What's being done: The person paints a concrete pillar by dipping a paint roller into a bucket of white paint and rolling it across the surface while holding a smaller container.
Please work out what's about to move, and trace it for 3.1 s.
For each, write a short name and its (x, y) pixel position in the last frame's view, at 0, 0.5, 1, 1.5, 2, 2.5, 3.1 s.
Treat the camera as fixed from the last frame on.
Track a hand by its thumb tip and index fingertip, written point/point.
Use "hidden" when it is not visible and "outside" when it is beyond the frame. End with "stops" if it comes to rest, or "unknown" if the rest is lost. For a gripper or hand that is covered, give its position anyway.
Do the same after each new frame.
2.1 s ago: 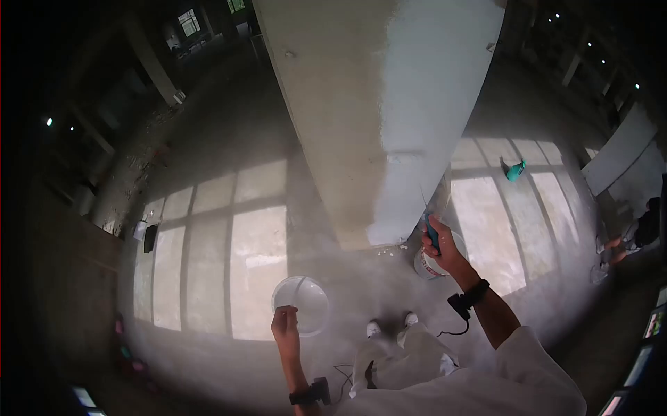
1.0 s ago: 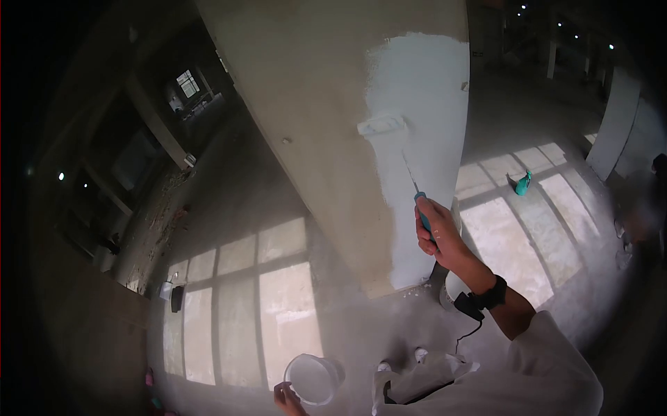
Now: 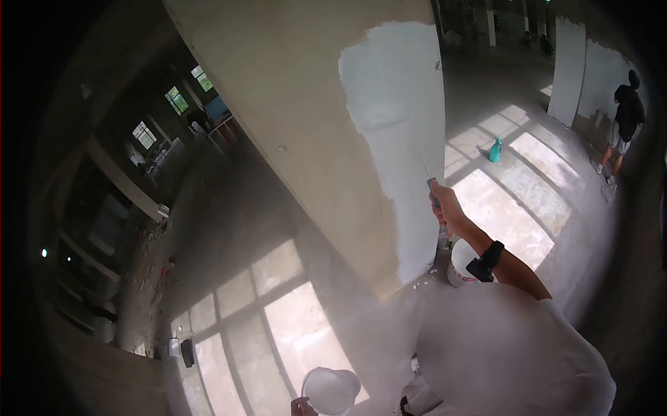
paint roller with blue handle: (384, 121) (400, 176) (399, 225) (411, 169) (414, 108) (433, 179) (439, 194)
small translucent plastic paint pail: (330, 390) (337, 371) (365, 356) (337, 375) (329, 377) (363, 343) (377, 331)
left hand: (304, 400)/(306, 399) (318, 379)/(323, 382) (337, 364)/(342, 366) (314, 383)/(319, 386) (306, 382)/(311, 385) (337, 351)/(341, 353) (348, 339)/(351, 341)
right hand: (432, 179)/(436, 202) (430, 225)/(433, 240) (431, 256)/(436, 269) (452, 199)/(457, 220) (469, 153)/(477, 175) (468, 214)/(468, 226) (472, 222)/(474, 237)

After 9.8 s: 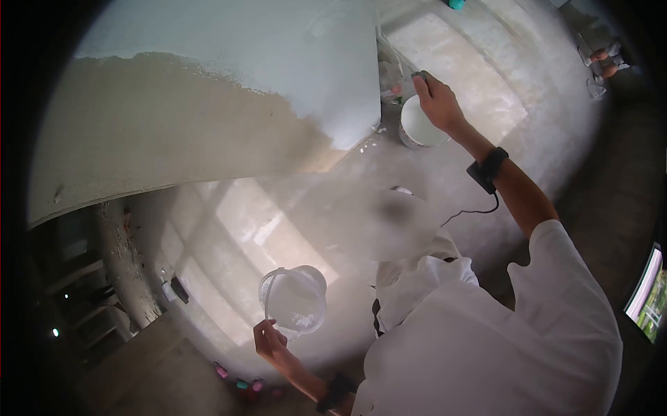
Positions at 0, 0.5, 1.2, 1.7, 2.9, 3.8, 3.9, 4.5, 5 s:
paint roller with blue handle: (356, 26) (359, 59) (342, 20) outside outside (314, 91) (316, 98) (359, 48) outside
small translucent plastic paint pail: (294, 300) (324, 269) (310, 243) (279, 256) (282, 329) (298, 321) (305, 318) (331, 293) (324, 283)
left hand: (266, 323)/(274, 324) (285, 300)/(294, 303) (280, 257)/(285, 254) (274, 266)/(280, 267) (272, 326)/(278, 321) (288, 323)/(289, 319) (293, 320)/(295, 316) (305, 315)/(314, 313) (295, 312)/(303, 311)
right hand: (416, 77)/(417, 83) (423, 106)/(427, 114) (435, 81)/(438, 103) (424, 13)/(438, 59) (319, 72)/(342, 110) (380, 134)/(387, 146) (383, 135)/(391, 147) (422, 99)/(430, 117) (451, 46)/(452, 74)

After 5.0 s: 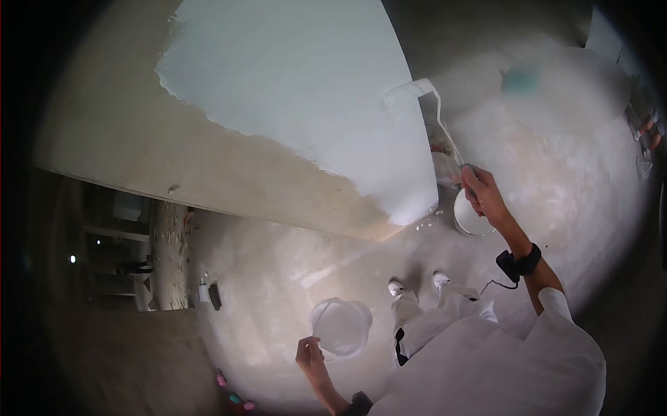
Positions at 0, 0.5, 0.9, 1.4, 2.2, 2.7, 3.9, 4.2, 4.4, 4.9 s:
paint roller with blue handle: (406, 93) (460, 117) (422, 140) (425, 171) (419, 160) (406, 83) (425, 158) (433, 178) (444, 185) (438, 188)
small translucent plastic paint pail: (341, 327) (352, 321) (349, 317) (347, 316) (349, 318) (360, 326) (358, 313) (368, 300) (383, 292) (387, 286)
left hand: (312, 339)/(318, 341) (324, 332)/(329, 335) (323, 326)/(327, 330) (324, 329)/(329, 334) (333, 331)/(336, 334) (334, 332)/(340, 335) (330, 324)/(332, 324) (339, 304)/(341, 309) (361, 299)/(362, 304) (367, 291)/(367, 296)
right hand: (467, 166)/(467, 188) (473, 140)/(475, 160) (465, 190)/(466, 196) (461, 202)/(467, 210) (458, 195)/(463, 205) (479, 142)/(490, 164) (462, 196)/(465, 199) (463, 209)/(466, 211) (466, 211)/(470, 215) (462, 214)/(464, 221)

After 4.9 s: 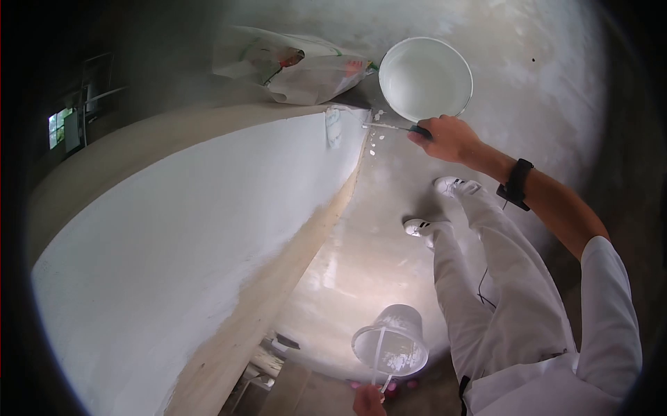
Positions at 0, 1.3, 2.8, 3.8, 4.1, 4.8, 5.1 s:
paint roller with blue handle: (333, 128) (216, 209) hidden hidden hidden hidden hidden
small translucent plastic paint pail: (391, 343) (381, 404) outside outside outside outside outside
left hand: (369, 386)/(375, 386) outside outside outside outside outside outside
right hand: (415, 134)/(428, 138) (407, 237)/(426, 236) unknown

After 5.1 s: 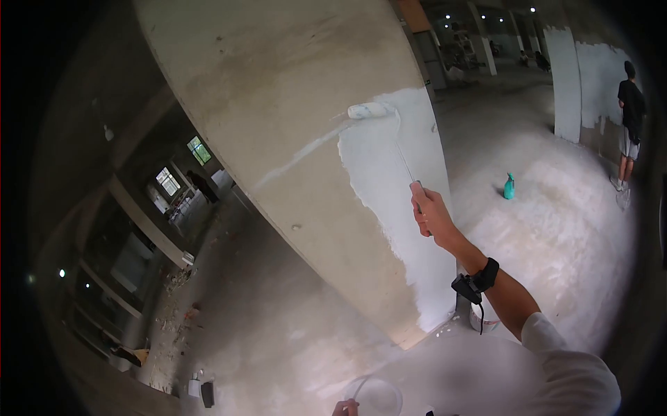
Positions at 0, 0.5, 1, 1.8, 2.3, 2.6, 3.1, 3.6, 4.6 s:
paint roller with blue handle: (369, 110) (361, 168) (335, 138) (402, 278) (393, 263) (376, 231) (361, 231) (396, 271) (438, 310)
small translucent plastic paint pail: (372, 398) (371, 384) (373, 394) (354, 413) (361, 404) (384, 375) (403, 364) (401, 367) (380, 399)
left hand: (351, 403)/(356, 402) (358, 386)/(362, 387) (360, 395)/(363, 395) (346, 414)/outside (355, 404)/(361, 411) (371, 385)/(376, 391) (382, 379)/(388, 381) (378, 379)/(384, 381) (353, 408)/(358, 412)
right hand: (413, 182)/(420, 208) (411, 230)/(420, 245) (393, 205)/(403, 225) (440, 305)/(449, 318) (435, 294)/(439, 308) (432, 273)/(434, 285) (422, 270)/(426, 277) (439, 300)/(444, 307) (464, 332)/(467, 343)

